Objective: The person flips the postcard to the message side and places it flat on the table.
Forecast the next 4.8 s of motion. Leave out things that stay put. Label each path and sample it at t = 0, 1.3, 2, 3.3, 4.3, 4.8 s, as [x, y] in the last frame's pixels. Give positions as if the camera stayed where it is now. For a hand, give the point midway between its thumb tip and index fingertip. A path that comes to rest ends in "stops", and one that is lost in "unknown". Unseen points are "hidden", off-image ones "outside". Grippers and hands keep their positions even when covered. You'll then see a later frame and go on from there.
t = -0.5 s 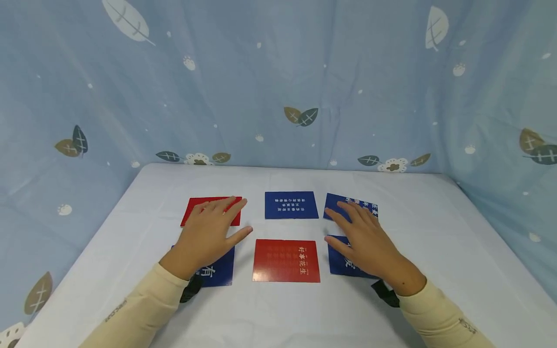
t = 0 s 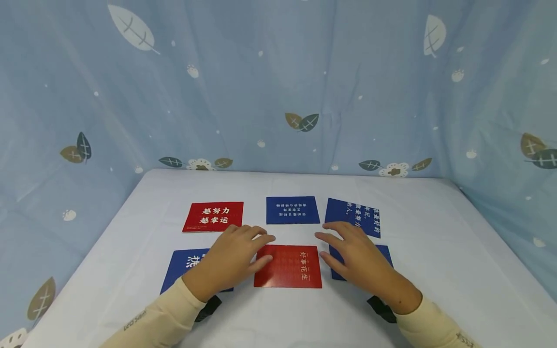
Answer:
left hand: [270, 253] [271, 278] [272, 278] [268, 282] [264, 282] [262, 274]
right hand: [318, 248] [311, 280] [311, 280] [310, 283] [313, 279] [313, 272]

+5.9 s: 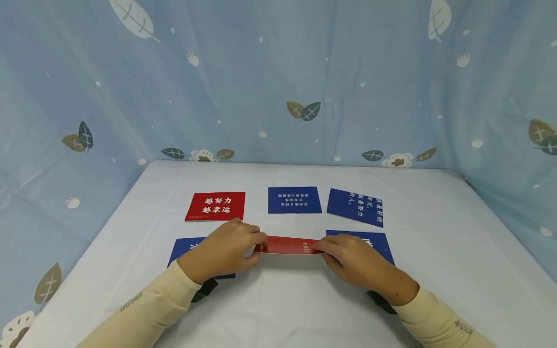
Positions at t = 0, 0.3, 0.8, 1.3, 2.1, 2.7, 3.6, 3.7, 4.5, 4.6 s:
red postcard with white back: [289, 246] [289, 246] [289, 245] [292, 246] [292, 247] [290, 253] [290, 256] stops
left hand: [260, 256] [261, 254] [263, 251] [268, 243] [272, 239] [271, 247] [269, 259] [270, 259] unknown
right hand: [315, 257] [315, 256] [316, 256] [314, 252] [314, 245] [312, 255] [311, 266] [312, 266] [312, 263] [319, 258]

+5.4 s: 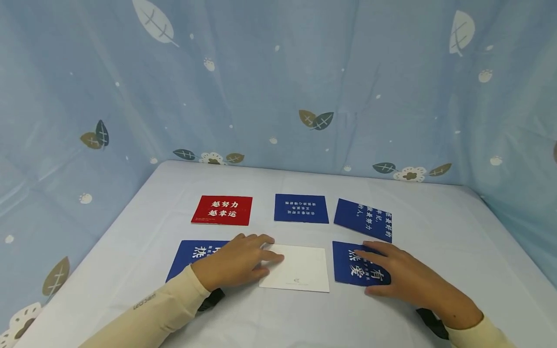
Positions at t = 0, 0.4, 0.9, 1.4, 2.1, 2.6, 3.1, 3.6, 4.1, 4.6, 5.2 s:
left hand: [273, 269] [287, 265] [326, 269] [341, 281] [339, 277] [337, 275] [337, 276] [337, 272] [337, 264] [344, 252] [345, 257]
right hand: [359, 277] [361, 279] [363, 280] [364, 279] [364, 282] [379, 289] [397, 287] [395, 276] [395, 266] [394, 254] [391, 256]

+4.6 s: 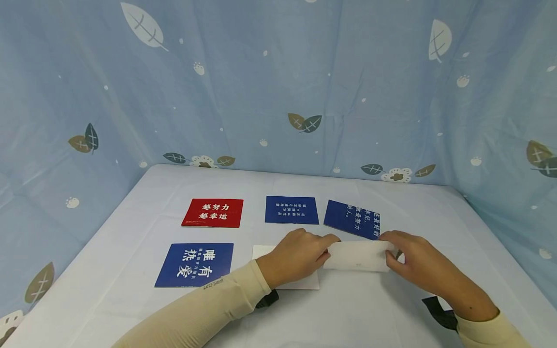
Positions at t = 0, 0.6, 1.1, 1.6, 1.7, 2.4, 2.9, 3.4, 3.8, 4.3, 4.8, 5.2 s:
left hand: [333, 250] [335, 255] [331, 270] [331, 273] [331, 273] [326, 281] [325, 281] [326, 282] [326, 280] [326, 281] [326, 281] [328, 274]
right hand: [382, 251] [379, 253] [373, 265] [371, 268] [370, 269] [370, 272] [369, 271] [369, 270] [369, 269] [366, 243] [358, 229] [358, 229]

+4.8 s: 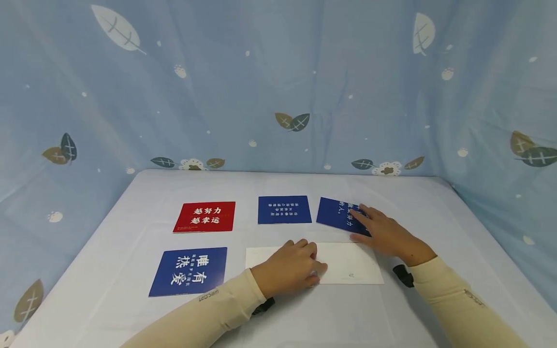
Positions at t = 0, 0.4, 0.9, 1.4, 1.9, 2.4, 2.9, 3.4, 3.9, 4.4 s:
left hand: [321, 279] [322, 273] [325, 236] [333, 228] [331, 227] [330, 222] [328, 214] [327, 209] [328, 205] [327, 203]
right hand: [351, 226] [350, 226] [353, 227] [354, 229] [355, 227] [357, 222] [362, 215] [363, 211] [367, 210] [367, 206]

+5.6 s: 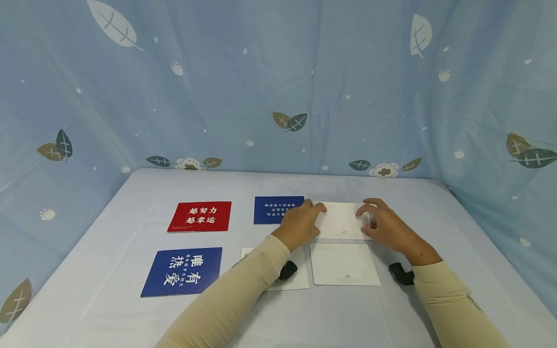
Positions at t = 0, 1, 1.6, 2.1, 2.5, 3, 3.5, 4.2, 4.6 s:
blue postcard with three small text lines: [280, 210] [280, 210] [280, 210] [280, 210] [280, 210] [280, 210] [279, 213] [274, 221] [273, 222]
left hand: [321, 222] [322, 229] [323, 230] [321, 230] [308, 223] [273, 220] [264, 227] [257, 234] [253, 236]
right hand: [360, 225] [355, 230] [355, 230] [355, 231] [355, 230] [355, 230] [331, 223] [288, 233] [291, 235]

